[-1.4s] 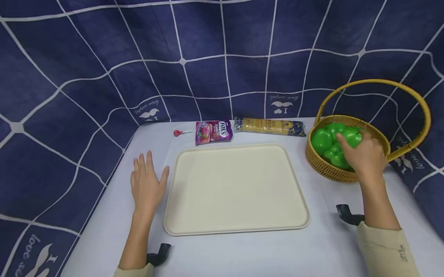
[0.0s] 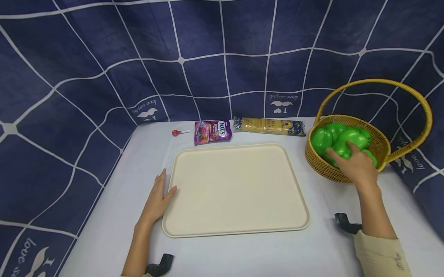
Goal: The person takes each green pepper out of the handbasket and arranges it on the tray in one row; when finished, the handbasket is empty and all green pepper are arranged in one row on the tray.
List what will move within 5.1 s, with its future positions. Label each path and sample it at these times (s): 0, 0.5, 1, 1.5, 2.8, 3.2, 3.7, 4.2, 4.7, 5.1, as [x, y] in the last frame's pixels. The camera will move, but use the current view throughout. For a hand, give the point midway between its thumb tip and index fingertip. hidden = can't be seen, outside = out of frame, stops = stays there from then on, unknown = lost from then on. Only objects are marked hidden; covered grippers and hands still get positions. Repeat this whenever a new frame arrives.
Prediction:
green bell pepper: [339, 153] [338, 152] [336, 156] [303, 148] [194, 161] [178, 164] [174, 165] stops
right hand: [343, 145] [339, 146] [337, 145] [301, 141] [190, 161] [173, 163] [169, 163] [173, 162] [254, 147] [349, 129]

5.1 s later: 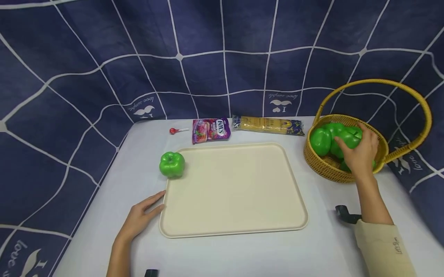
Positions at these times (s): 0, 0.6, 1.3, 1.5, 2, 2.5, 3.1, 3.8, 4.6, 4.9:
green bell pepper: [346, 142] [345, 142] [346, 139] [335, 138] [278, 133] [213, 148] [199, 159] [195, 163] stops
right hand: [349, 130] [352, 133] [347, 133] [334, 133] [274, 132] [204, 148] [190, 158] [191, 162] [192, 162] [211, 157]

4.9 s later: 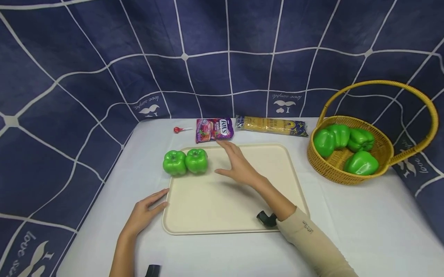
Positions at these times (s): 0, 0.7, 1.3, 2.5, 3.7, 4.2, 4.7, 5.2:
green bell pepper: [324, 142] [324, 142] [325, 142] [328, 146] [328, 148] [327, 149] [331, 145] [311, 139]
right hand: [214, 155] [335, 135] [333, 135] [334, 137] [330, 141] [329, 141] [334, 140] [311, 136]

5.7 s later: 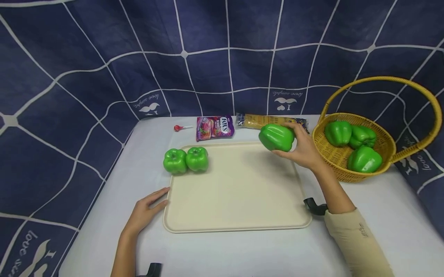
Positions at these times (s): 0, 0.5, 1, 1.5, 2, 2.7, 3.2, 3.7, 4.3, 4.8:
green bell pepper: [276, 138] [253, 146] [239, 153] [232, 155] [226, 157] [218, 157] stops
right hand: [278, 138] [251, 146] [234, 152] [225, 154] [220, 157] [213, 155] [212, 156] [214, 154] [280, 136] [340, 125]

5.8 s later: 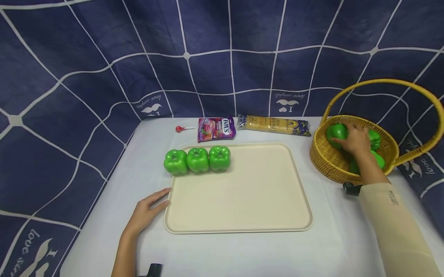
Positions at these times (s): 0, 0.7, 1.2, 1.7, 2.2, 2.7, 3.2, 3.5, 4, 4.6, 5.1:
green bell pepper: [337, 135] [338, 140] [321, 141] [272, 147] [248, 156] [242, 158] stops
green bell pepper: [373, 139] [373, 139] [373, 139] [373, 139] [373, 139] [373, 139] [373, 139] [373, 139] [373, 139] [362, 139] [364, 139]
right hand: [340, 128] [346, 133] [323, 140] [271, 148] [246, 156] [241, 158] [241, 158] [242, 159] [272, 154] [354, 135] [370, 128]

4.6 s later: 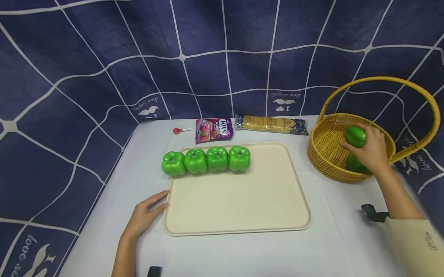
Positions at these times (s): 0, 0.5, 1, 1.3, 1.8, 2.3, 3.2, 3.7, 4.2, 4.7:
green bell pepper: [357, 137] [360, 137] [356, 137] [349, 138] [345, 132] [312, 140] [267, 161] [262, 159] stops
right hand: [351, 133] [366, 125] [362, 128] [355, 132] [351, 127] [318, 138] [260, 160] [260, 157] [262, 157] [307, 144]

